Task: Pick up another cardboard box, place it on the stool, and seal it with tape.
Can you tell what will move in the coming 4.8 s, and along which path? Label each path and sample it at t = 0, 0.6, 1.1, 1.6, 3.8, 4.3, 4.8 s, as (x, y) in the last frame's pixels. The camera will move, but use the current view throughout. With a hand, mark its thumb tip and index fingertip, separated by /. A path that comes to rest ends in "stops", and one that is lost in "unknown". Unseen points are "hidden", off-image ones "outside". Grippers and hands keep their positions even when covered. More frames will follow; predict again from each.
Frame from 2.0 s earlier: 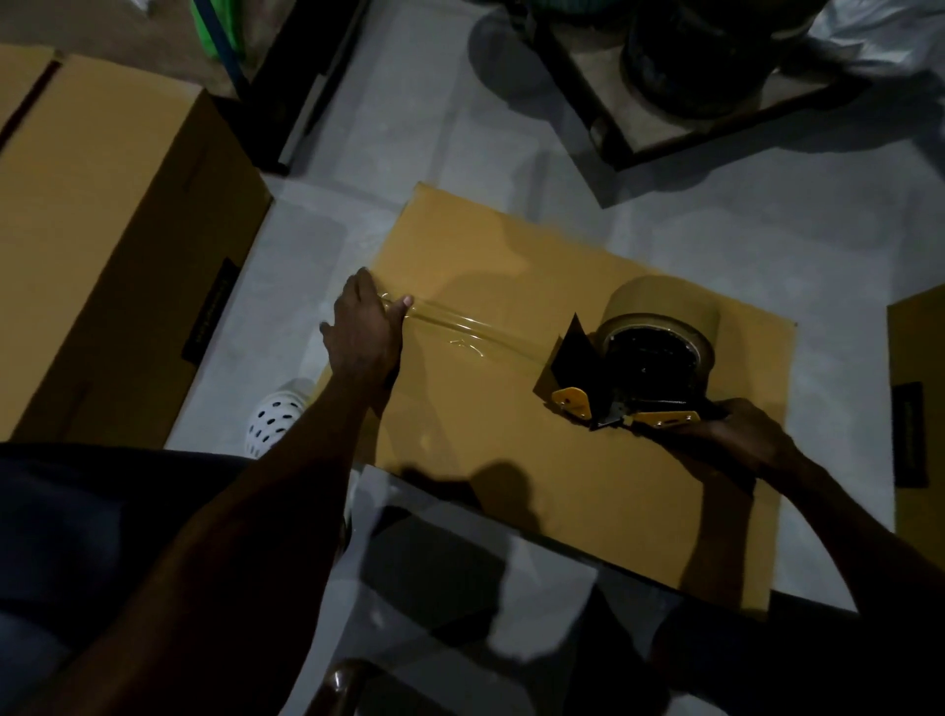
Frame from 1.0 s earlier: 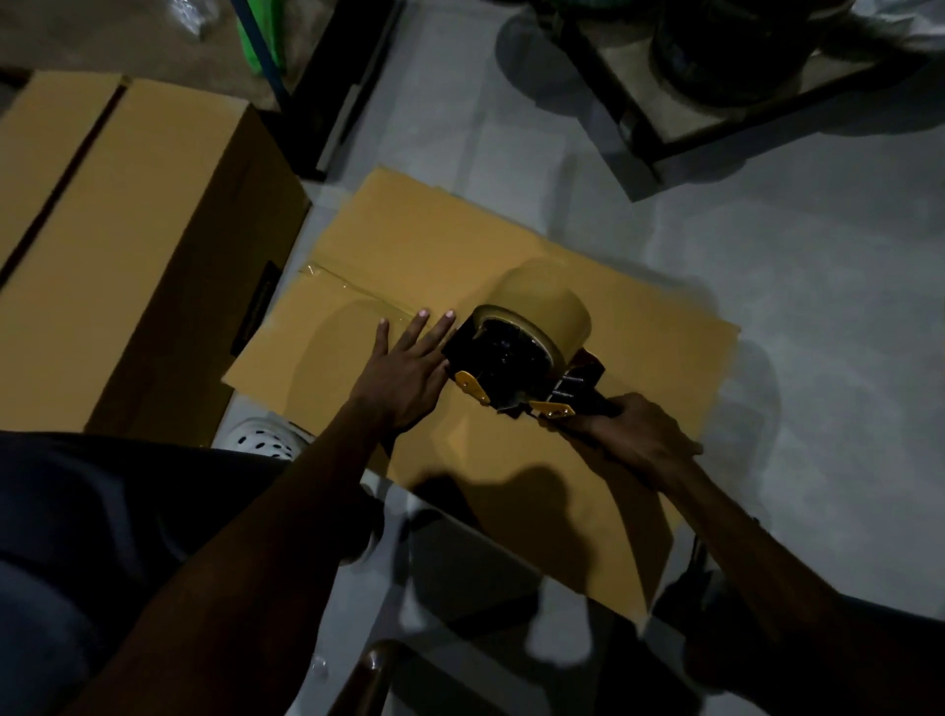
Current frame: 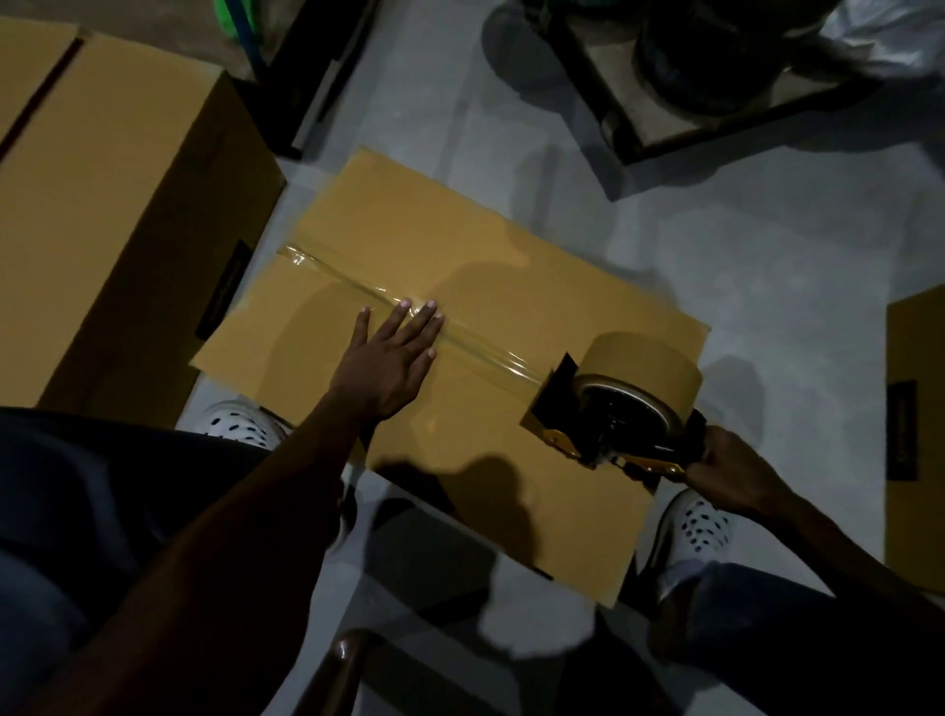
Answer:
brown cardboard box: (455, 354) (454, 350) (457, 340) (457, 339) hidden (483, 349) (484, 350)
yellow and black tape dispenser with brown tape roll: (620, 416) (622, 426) (667, 447) (730, 481) hidden hidden (706, 476)
left hand: (428, 352)/(436, 313) (512, 401)/(526, 367) (513, 400)/(527, 366) (600, 448)/(618, 413) unknown
right hand: (664, 470)/(672, 467) (653, 492)/(661, 472) (711, 504)/(732, 503) (763, 551)/(783, 555) unknown

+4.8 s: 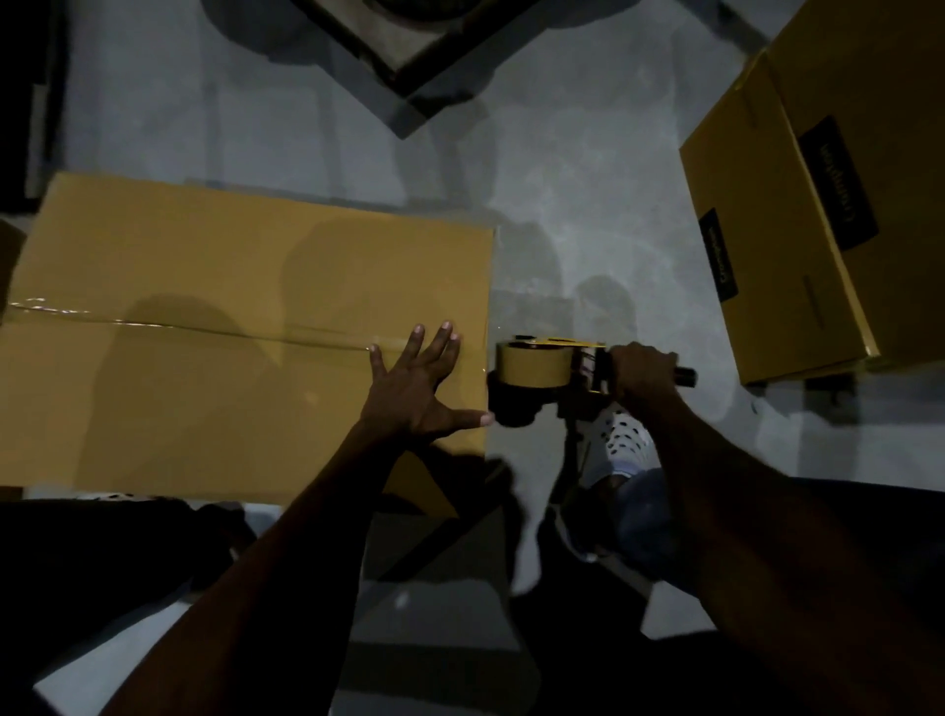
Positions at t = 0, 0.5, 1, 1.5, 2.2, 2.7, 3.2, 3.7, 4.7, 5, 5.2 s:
brown cardboard box: (258, 337) (262, 336) (293, 316) (283, 331) (337, 268) (368, 242) (373, 237) (362, 228) stops
yellow and black tape dispenser with brown tape roll: (549, 365) (566, 306) (629, 287) (521, 251) (507, 275) (499, 294) (495, 294) (477, 239) (489, 169) stops
left hand: (491, 415)/(456, 330) (497, 406)/(460, 330) (504, 453)/(499, 368) (450, 525)/(408, 434) (337, 483)/(342, 386) (371, 424)/(360, 351) (375, 410)/(359, 346) (262, 389)/(251, 346) (328, 282)/(351, 278) (295, 247)/(332, 274) (339, 266)/(370, 295)
right hand: (600, 385)/(613, 367) (603, 351)/(623, 347) (641, 346)/(661, 353) (525, 310)/(540, 317) (535, 352)/(538, 351) (527, 370)/(535, 365) (523, 372)/(528, 368) (494, 354)/(501, 359) (461, 334)/(489, 332) (472, 333)/(491, 329) (473, 330)/(490, 324)

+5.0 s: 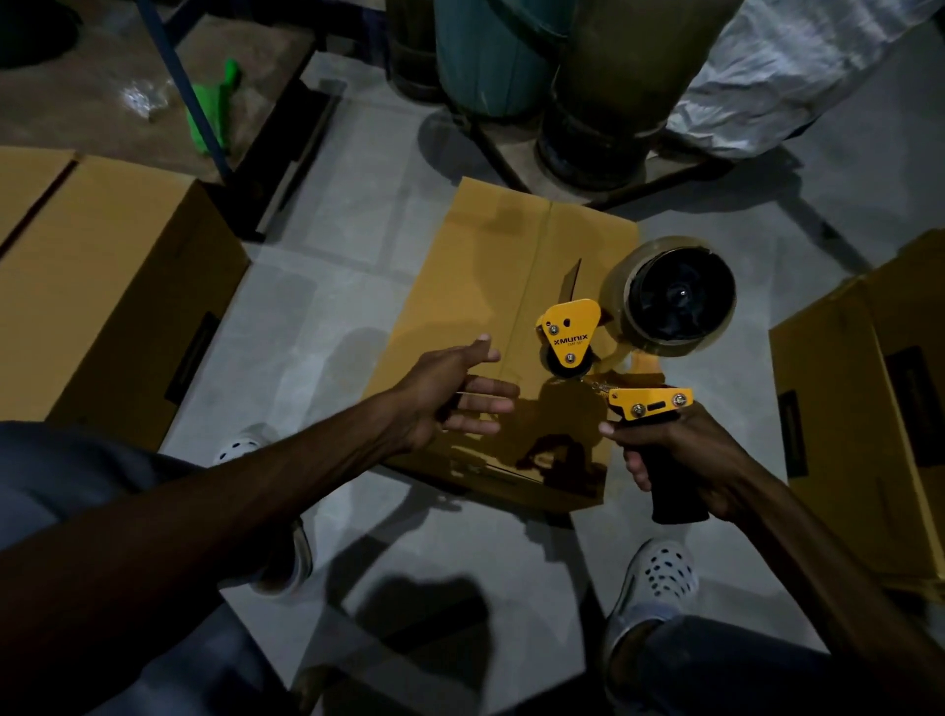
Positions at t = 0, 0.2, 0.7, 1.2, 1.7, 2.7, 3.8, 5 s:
yellow and black tape dispenser with brown tape roll: (644, 334) (644, 332) (637, 338) (628, 369) (525, 438) (474, 444) (481, 443) (547, 474)
left hand: (494, 340)/(503, 361) (521, 362)/(527, 384) (510, 387)/(507, 370) (450, 380)/(436, 349) (345, 416)/(332, 388) (347, 421)/(329, 409) (334, 432)/(352, 425) (433, 444)/(439, 414)
right hand: (599, 435)/(614, 437) (600, 433)/(614, 433) (618, 436)/(609, 424) (630, 447)/(636, 450) (555, 482)/(576, 485) (525, 479)/(529, 480) (529, 498)/(530, 494) (586, 525)/(594, 522)

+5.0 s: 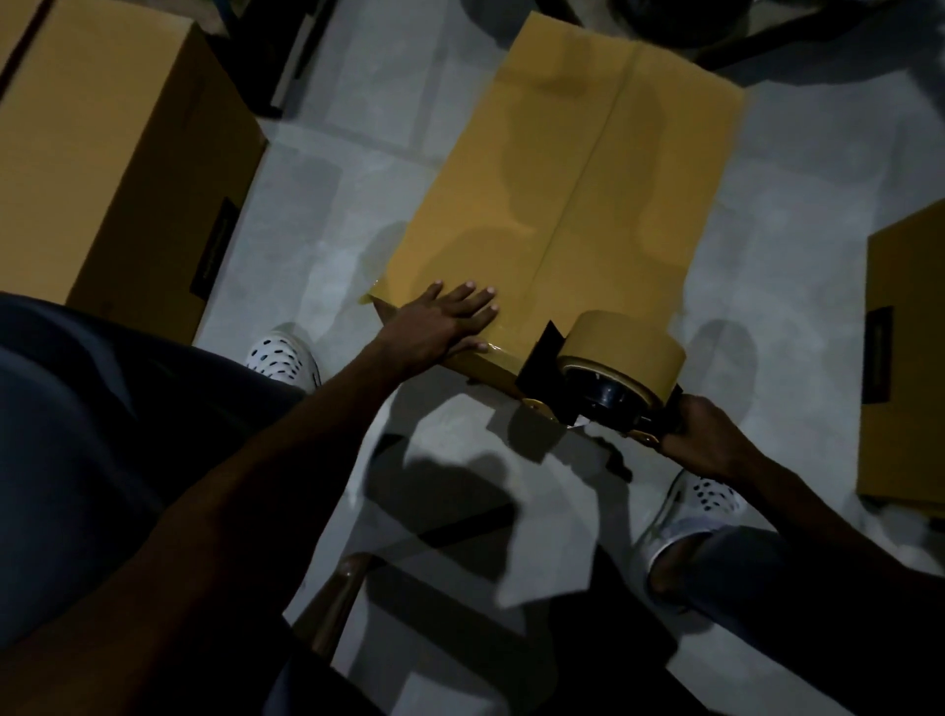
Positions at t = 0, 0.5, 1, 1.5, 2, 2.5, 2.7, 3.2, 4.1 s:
brown cardboard box: (569, 207) (552, 197) (549, 204) (554, 205) (559, 210) (553, 219) (557, 219) (556, 215) (567, 205)
yellow and black tape dispenser with brown tape roll: (605, 384) (556, 366) (649, 418) (648, 422) (675, 442) (653, 444) (646, 434) (688, 433) (686, 415)
left hand: (478, 346)/(484, 314) (437, 326)/(454, 292) (443, 326)/(457, 289) (532, 363)/(534, 304) (571, 385)/(588, 326) (573, 388)/(588, 320) (577, 392)/(591, 321) (595, 402)/(594, 316) (606, 406)/(593, 326)
right hand: (646, 440)/(658, 436) (607, 427)/(615, 424) (690, 476)/(709, 476) (677, 486)/(679, 477) (698, 495)/(703, 497) (693, 476)/(709, 472) (684, 464)/(706, 451) (712, 489)/(729, 486) (684, 480)/(689, 481)

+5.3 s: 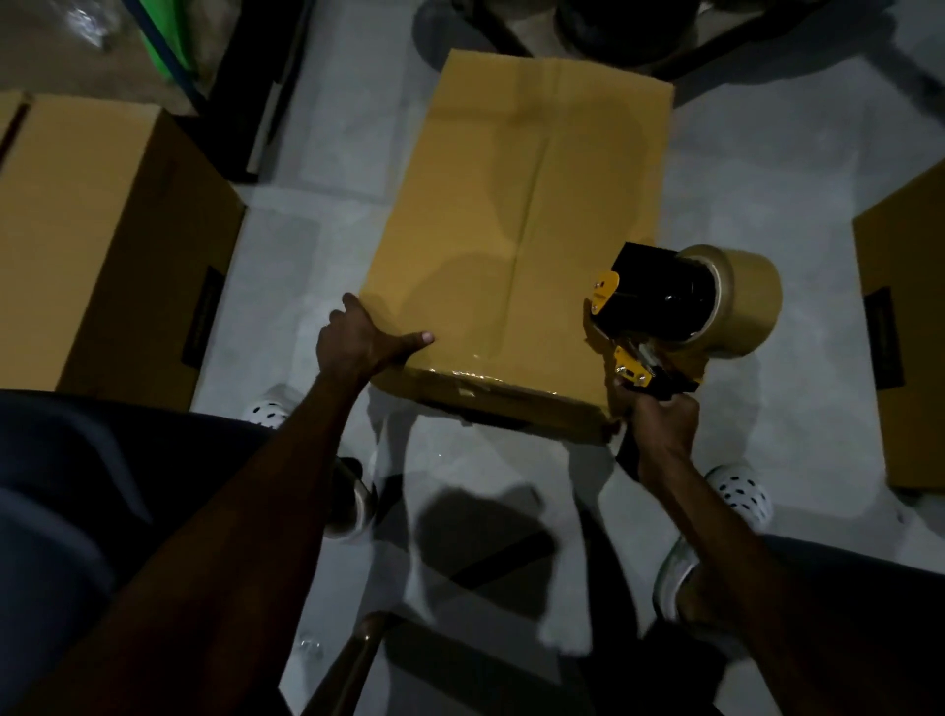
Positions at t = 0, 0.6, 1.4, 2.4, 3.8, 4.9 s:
brown cardboard box: (524, 236) (549, 279) (574, 291) (582, 278) (561, 258) (552, 249)
yellow and black tape dispenser with brown tape roll: (672, 313) (769, 317) (603, 320) (717, 273) (705, 207) (777, 238)
left hand: (431, 334)/(354, 309) (661, 486)/(553, 447) (439, 271)/(375, 198) (556, 464)/(455, 420) (492, 362)/(414, 328) (598, 271)/(613, 231)
right hand: (609, 381)/(627, 377) (692, 396)/(701, 387) (539, 387)/(542, 379) (631, 337)/(646, 336) (656, 298)/(665, 297) (693, 374)/(707, 378)

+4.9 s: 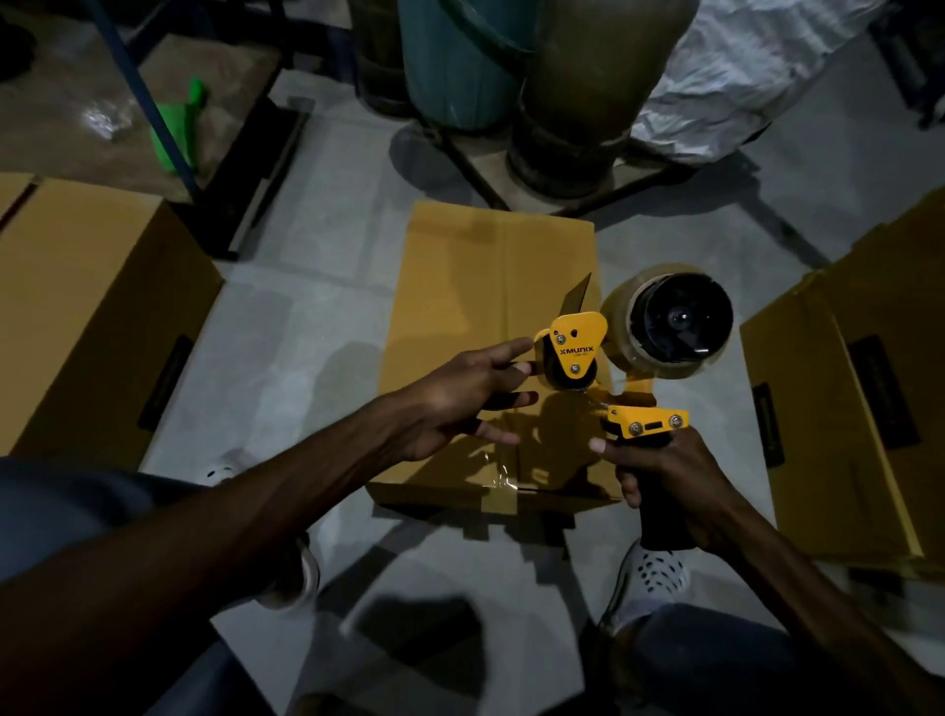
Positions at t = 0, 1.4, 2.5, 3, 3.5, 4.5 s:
yellow and black tape dispenser with brown tape roll: (642, 354) (636, 350) (648, 351) (592, 412) (548, 460) (493, 478)
left hand: (522, 370)/(535, 340) (521, 361)/(536, 371) (515, 402)/(508, 388) (425, 412)/(410, 383) (352, 473)/(336, 428) (363, 475)/(338, 437)
right hand: (591, 450)/(603, 453) (595, 449)/(599, 444) (614, 452)/(617, 443) unknown

